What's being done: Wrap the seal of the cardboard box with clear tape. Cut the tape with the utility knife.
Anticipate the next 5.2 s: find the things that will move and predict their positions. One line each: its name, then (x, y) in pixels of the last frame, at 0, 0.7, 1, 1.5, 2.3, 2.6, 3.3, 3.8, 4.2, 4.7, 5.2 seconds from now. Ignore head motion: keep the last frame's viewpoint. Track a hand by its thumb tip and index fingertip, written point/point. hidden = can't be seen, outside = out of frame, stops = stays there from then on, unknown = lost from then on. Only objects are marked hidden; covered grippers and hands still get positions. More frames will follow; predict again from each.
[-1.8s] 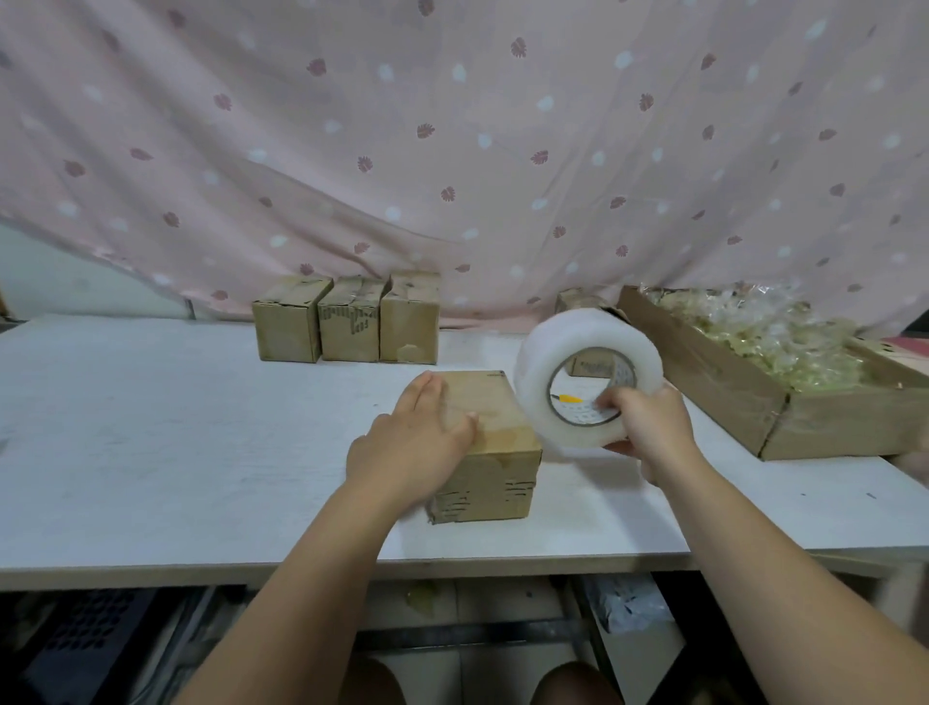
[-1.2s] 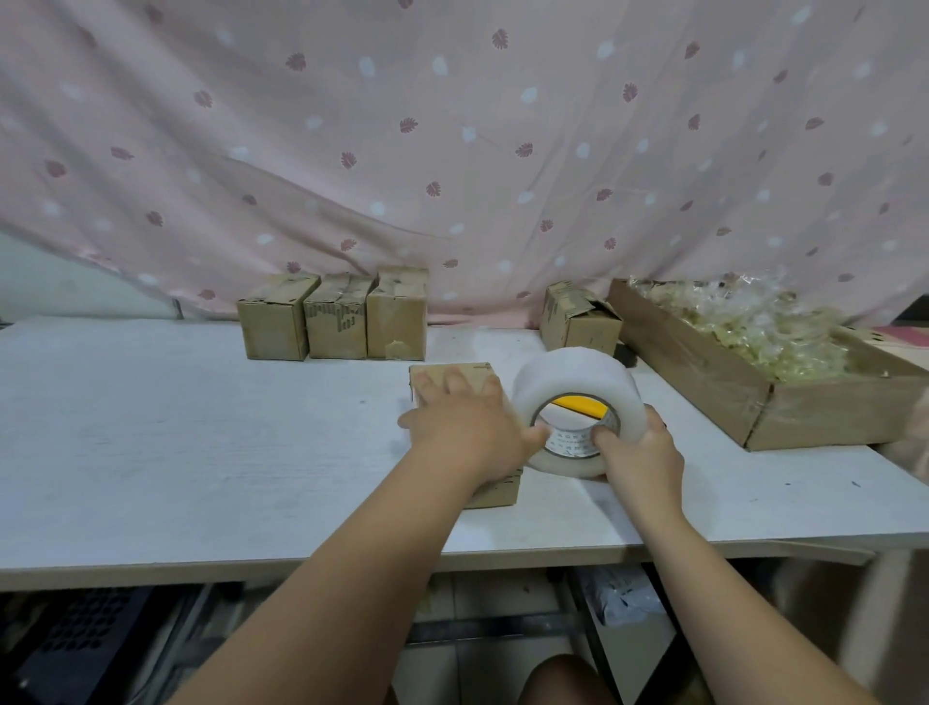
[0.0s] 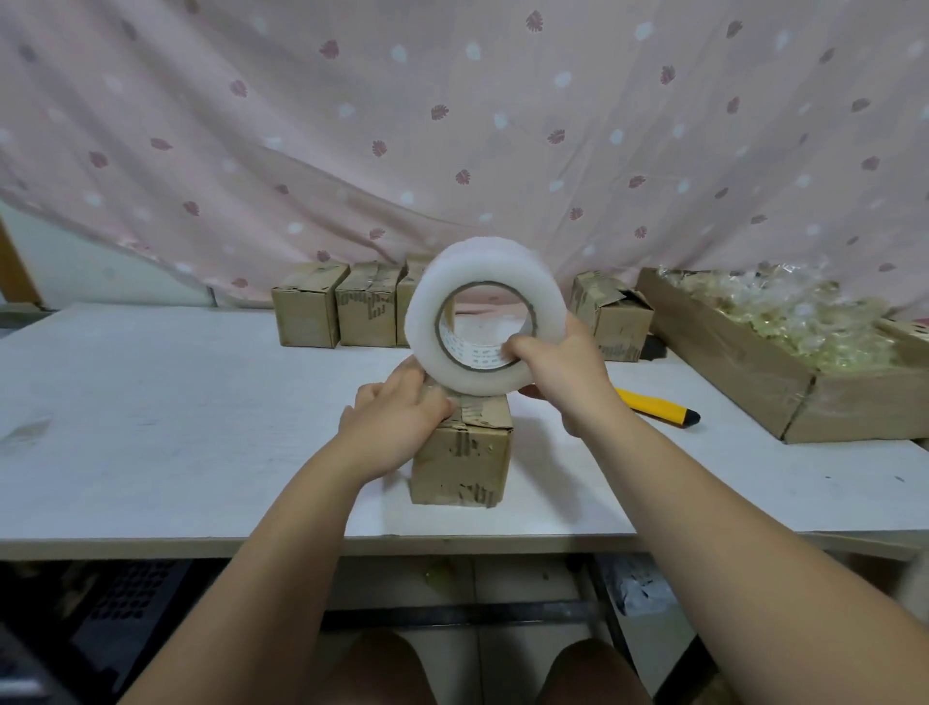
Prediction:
small cardboard box: (462, 439) (461, 427) (473, 428) (444, 402) (444, 380) stops
roll of clear tape: (485, 317) (610, 405) (608, 406) (611, 406) (598, 405) stops
yellow utility knife: (650, 407) (650, 407) (650, 407) (650, 407) hidden hidden (570, 313) (547, 314) (533, 319) (549, 313) (585, 300)
left hand: (446, 393)/(445, 364) (452, 395)/(455, 349) (467, 385)/(498, 341) (487, 401)/(494, 369) (518, 371)/(475, 330) (520, 370)/(475, 329) (520, 368)/(469, 334) (522, 370)/(472, 350) (520, 373)/(468, 346) (524, 372)/(464, 333) (531, 375)/(462, 339)
right hand: (502, 342)/(516, 328) (633, 416)/(631, 379) (624, 422)/(631, 374) (616, 414)/(630, 393) (630, 374)/(629, 385) (626, 413)/(620, 395) (608, 298)/(586, 314) (576, 294)/(550, 305) (564, 296)/(545, 307) (575, 290)/(569, 298) (620, 324)/(627, 318)

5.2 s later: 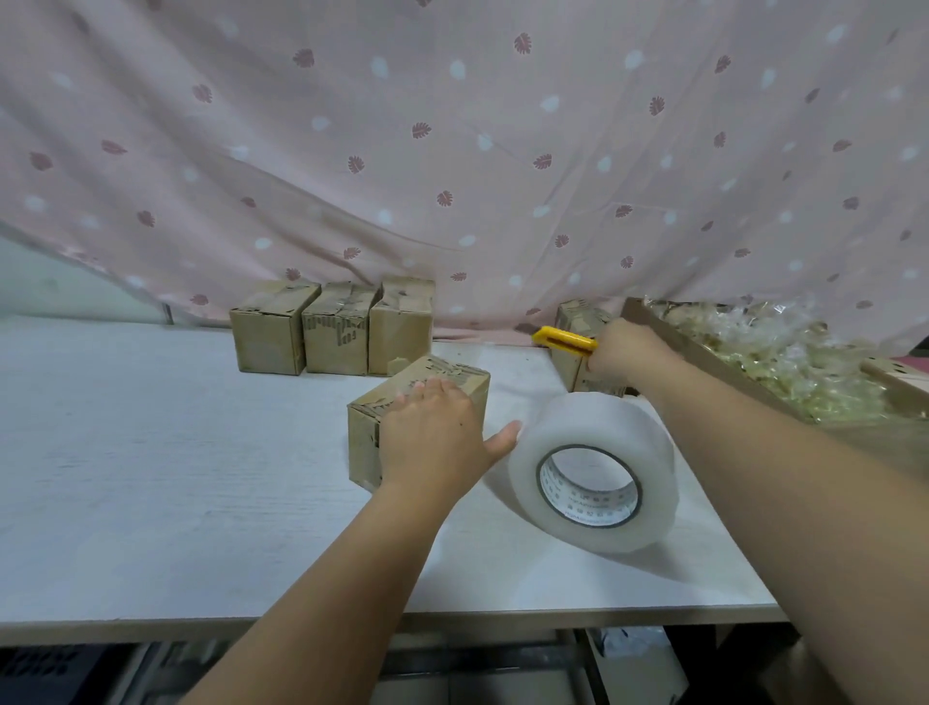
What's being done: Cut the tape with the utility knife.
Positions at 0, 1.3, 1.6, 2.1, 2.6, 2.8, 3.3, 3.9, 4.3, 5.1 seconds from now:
small cardboard box: (414, 420) (411, 419) (411, 419) (412, 419) (423, 434) (422, 433) (423, 435) (426, 437) (450, 432) (464, 343)
yellow utility knife: (572, 342) (591, 442) stops
left hand: (511, 419)/(437, 374) (515, 421)/(441, 371) (514, 420)/(439, 374) (482, 418)/(444, 368) (443, 371)/(435, 383) (465, 378)/(452, 365) (467, 407)/(457, 398) (427, 382)/(436, 377) (450, 453)/(459, 400) (476, 348)/(476, 327)
right hand: (606, 361)/(614, 356) (576, 399)/(570, 398) (522, 378)/(499, 387) (512, 419)/(507, 420) (505, 414)/(502, 424) (507, 417)/(509, 425) (510, 409)/(502, 415) (503, 397)/(509, 412) (516, 403)/(508, 415) (522, 399)/(506, 413)

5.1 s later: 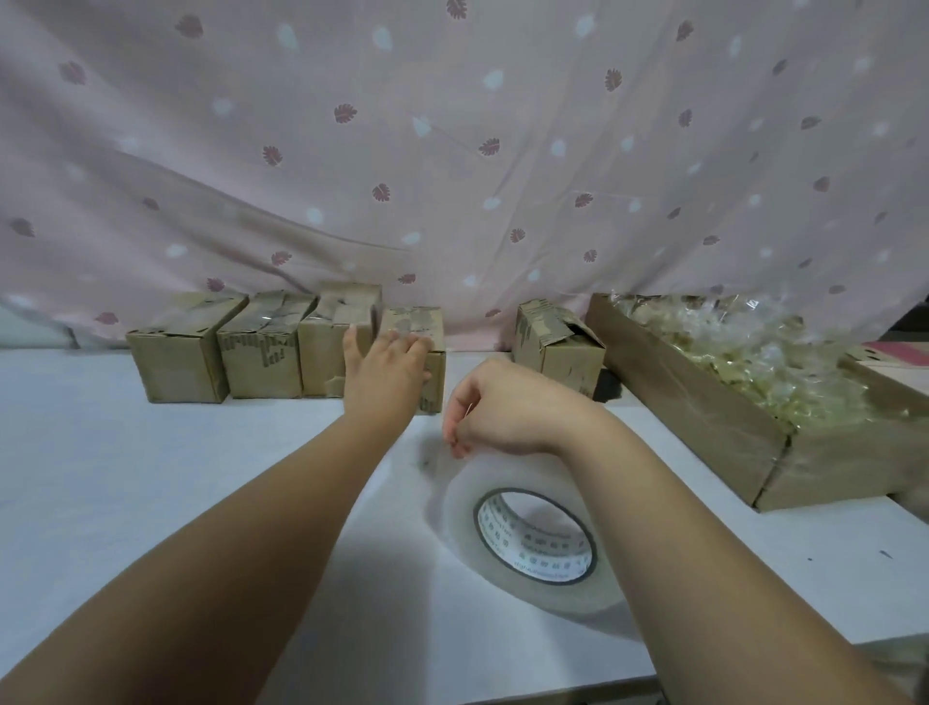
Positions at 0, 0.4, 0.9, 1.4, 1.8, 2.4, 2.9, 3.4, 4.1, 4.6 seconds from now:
roll of clear tape: (536, 528) (527, 527) (522, 521) (510, 520) (495, 493) (479, 483) (544, 472) (535, 469) (533, 471) (519, 481)
left hand: (424, 361)/(423, 337) (410, 350)/(415, 311) (421, 411)/(426, 416) (427, 468)/(435, 461) (396, 467)/(424, 471) (387, 461)/(399, 484) (396, 458)/(387, 489) (392, 477)/(394, 489) (464, 530)/(406, 456) (445, 487)/(419, 428)
right hand: (466, 428)/(444, 449) (447, 437)/(435, 452) (438, 435)/(435, 440) (430, 443)/(426, 445) (437, 306)/(417, 319) (474, 533)/(532, 417) (576, 475)/(592, 414) (566, 478)/(596, 406) (562, 475)/(593, 413) (620, 454)/(584, 431)

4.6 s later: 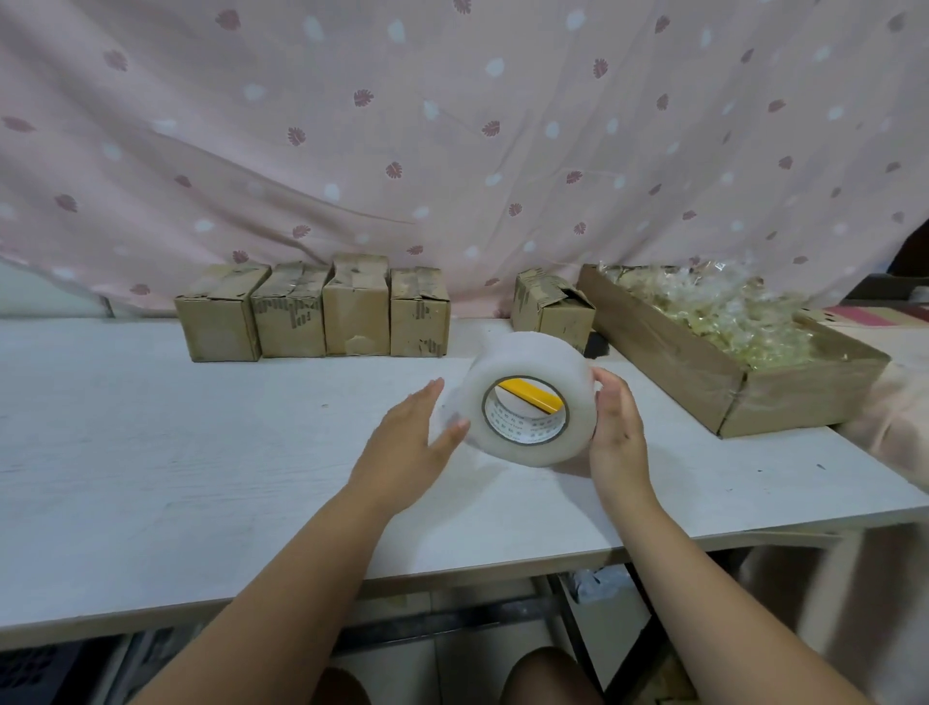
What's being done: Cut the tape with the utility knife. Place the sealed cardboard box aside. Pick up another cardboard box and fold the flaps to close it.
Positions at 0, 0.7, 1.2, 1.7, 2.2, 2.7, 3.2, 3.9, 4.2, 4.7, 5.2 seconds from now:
roll of clear tape: (528, 398) (520, 393) (520, 393) (520, 393) (520, 393) (520, 393) (520, 393) (474, 398) (464, 392) (493, 372) (570, 325)
small cardboard box with torn flaps: (553, 308) (547, 305) (547, 309) (528, 193) (339, 338) (304, 452) (318, 449) (317, 446) (311, 441) (314, 438) (376, 440)
left hand: (465, 415)/(438, 373) (410, 396)/(434, 387) (423, 410)/(447, 405) (411, 394)/(432, 393) (241, 285)/(246, 251) (288, 393)/(293, 372) (325, 413)/(328, 408) (322, 413)/(320, 414) (320, 410)/(313, 415) (322, 407)/(314, 417) (364, 370)/(372, 375)
right hand: (606, 376)/(578, 366) (542, 332)/(566, 283) (539, 328)/(560, 303) (556, 224)/(576, 178) (399, 382)/(396, 304) (369, 460)/(334, 400) (527, 424)/(583, 365) (492, 407)/(498, 396) (470, 421)/(477, 389) (493, 372)/(483, 363) (531, 324)/(513, 315)

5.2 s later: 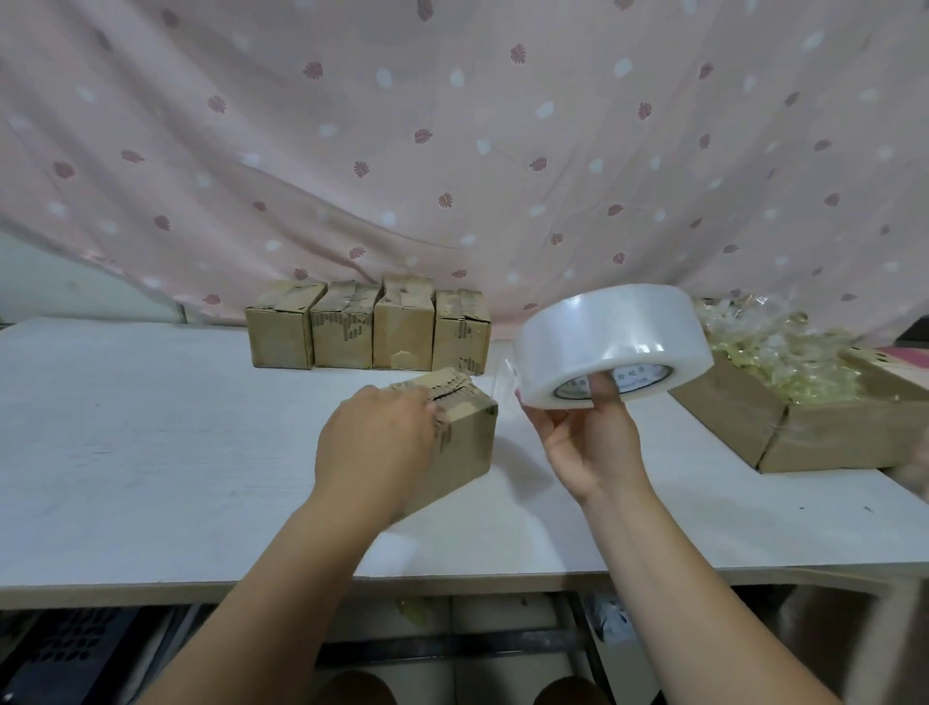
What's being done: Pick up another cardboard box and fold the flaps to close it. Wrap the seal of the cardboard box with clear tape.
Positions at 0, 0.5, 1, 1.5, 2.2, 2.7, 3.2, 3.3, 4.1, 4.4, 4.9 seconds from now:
roll of clear tape: (611, 347) (619, 350) (591, 342) (602, 343) (577, 339) (572, 326) (567, 326) (582, 334) (611, 405) (605, 411) (593, 411)
small cardboard box with torn flaps: (433, 440) (459, 460) (461, 487) stops
left hand: (416, 380)/(420, 386) (453, 405)/(448, 400) (497, 385)/(471, 336) (489, 379)/(493, 335) (460, 372)/(466, 376) (430, 353)/(436, 359) (407, 345)/(418, 365) (376, 341)/(388, 358) (407, 377)/(410, 401) (404, 383)/(411, 404) (399, 367)/(402, 388)
right hand: (574, 345)/(554, 337) (580, 355)/(546, 348) (579, 347)/(551, 355) (581, 343)/(517, 347) (556, 347)/(515, 359) (565, 333)/(535, 338) (566, 332)/(542, 348) (578, 336)/(560, 350) (592, 423)/(594, 421) stops

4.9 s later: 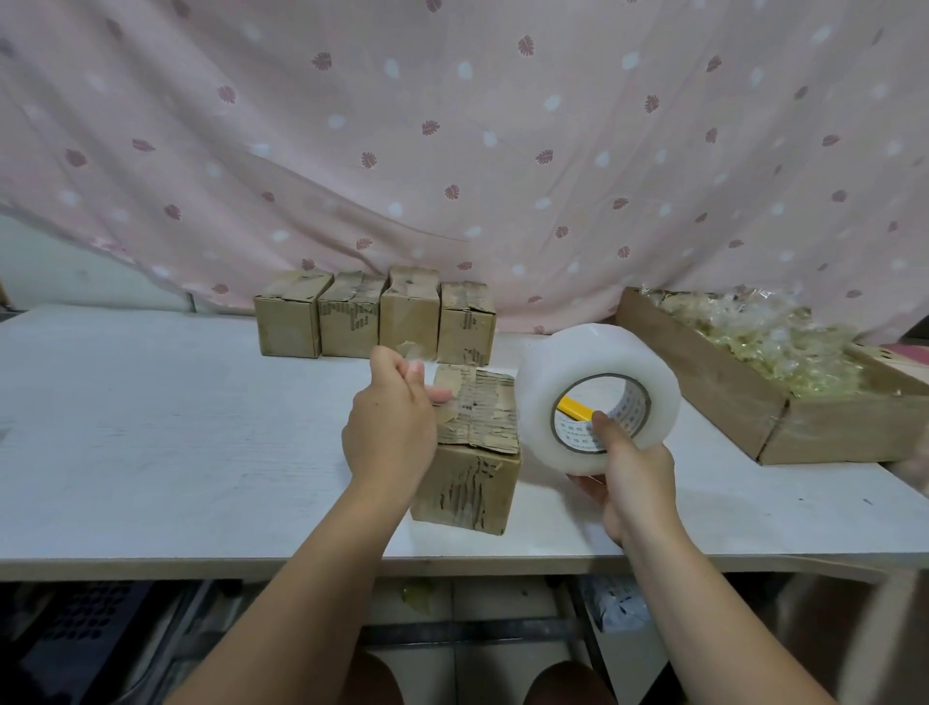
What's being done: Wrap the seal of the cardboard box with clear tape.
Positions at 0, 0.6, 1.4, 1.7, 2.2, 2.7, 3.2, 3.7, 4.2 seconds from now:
roll of clear tape: (597, 400) (592, 394) (585, 392) (585, 401) (582, 403) (586, 413) (584, 400) (537, 365) (488, 347)
small cardboard box with torn flaps: (469, 449) (469, 449) (469, 449) (468, 443) (468, 442) (465, 443) (475, 432) (445, 434) (433, 455)
left hand: (407, 354)/(409, 375) (398, 362)/(407, 377) (411, 405)/(409, 419) (426, 413)/(442, 432) (555, 415)/(506, 355) (524, 442)/(479, 367) (484, 400)/(457, 347) (431, 406)/(404, 360) (469, 406)/(451, 389)
right hand: (593, 411)/(595, 412) (602, 388)/(591, 409) (594, 387)/(580, 422) (592, 408)/(581, 433) (587, 409)/(579, 428) (603, 421)/(598, 449) (604, 395)/(606, 408) (540, 373)/(550, 359) (475, 374)/(477, 372)

